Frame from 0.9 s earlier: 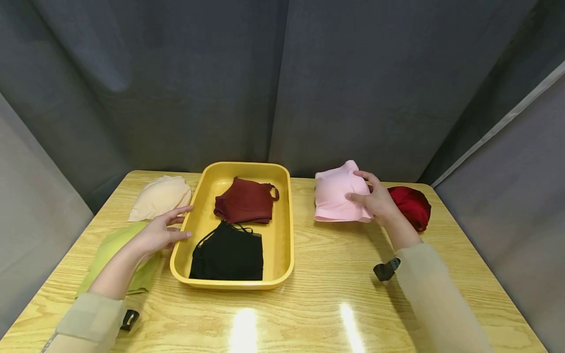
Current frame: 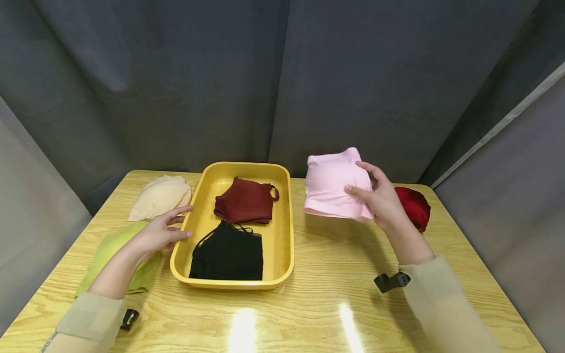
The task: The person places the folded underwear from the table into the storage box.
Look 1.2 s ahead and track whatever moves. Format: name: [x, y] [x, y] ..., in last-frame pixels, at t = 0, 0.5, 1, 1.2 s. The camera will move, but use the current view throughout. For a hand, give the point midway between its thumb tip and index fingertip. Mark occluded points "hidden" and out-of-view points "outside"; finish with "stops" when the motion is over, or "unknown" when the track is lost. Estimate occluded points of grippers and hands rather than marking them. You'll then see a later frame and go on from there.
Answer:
pink folded bra top: [337, 185] [328, 186] [313, 191] [306, 193]
right hand: [357, 176] [351, 176] [338, 182] [332, 184]

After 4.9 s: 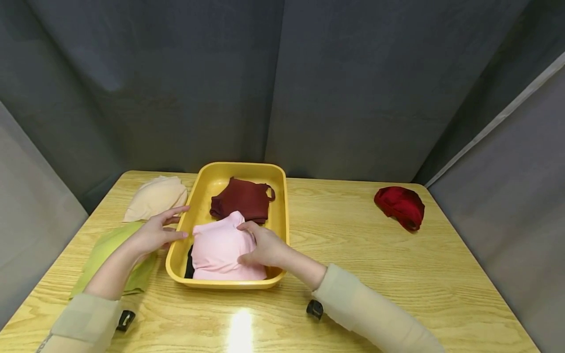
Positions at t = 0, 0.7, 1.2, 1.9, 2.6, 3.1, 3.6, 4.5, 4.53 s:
right hand: [248, 242] [249, 243] [256, 239] [281, 230] [316, 217] [349, 203] [371, 195] [396, 185] [397, 185]

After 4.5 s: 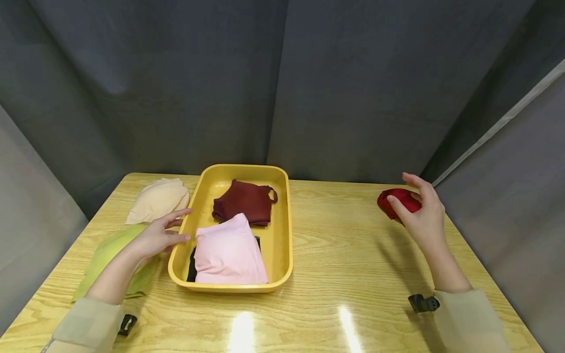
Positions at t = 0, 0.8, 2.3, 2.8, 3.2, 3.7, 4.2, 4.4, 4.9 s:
right hand: [401, 187] [416, 188] [422, 195] [423, 195] [423, 197] [421, 200] stops

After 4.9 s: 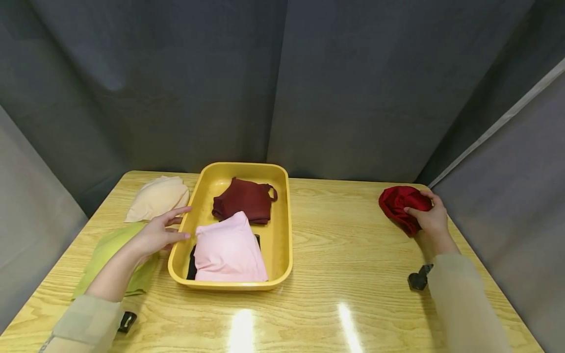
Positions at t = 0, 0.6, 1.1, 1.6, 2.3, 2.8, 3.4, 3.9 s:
bright red folded bra: [404, 208] [402, 205] [402, 202] [395, 195] [387, 184] [379, 176] [360, 176] [337, 178]
right hand: [418, 199] [413, 196] [413, 192] [405, 185] [399, 175] [392, 168] [375, 168] [354, 172]

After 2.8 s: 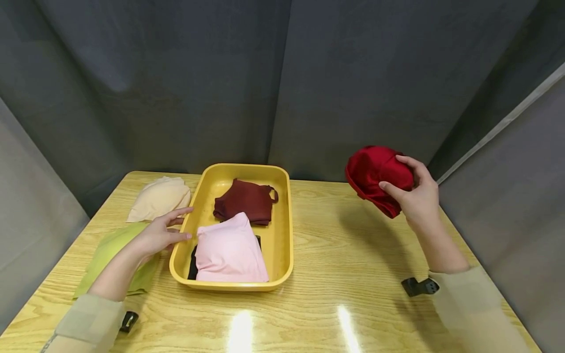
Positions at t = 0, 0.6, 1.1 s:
bright red folded bra: [380, 178] [361, 178] [338, 180]
right hand: [392, 170] [376, 170] [354, 175]

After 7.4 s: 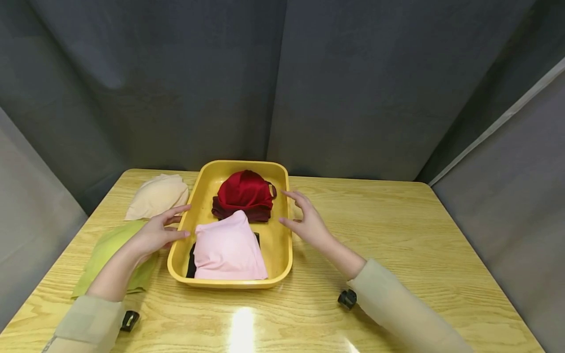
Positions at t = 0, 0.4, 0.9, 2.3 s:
left hand: [202, 218] [201, 218] [202, 218] [180, 212]
right hand: [290, 205] [291, 212] [291, 216] [292, 217]

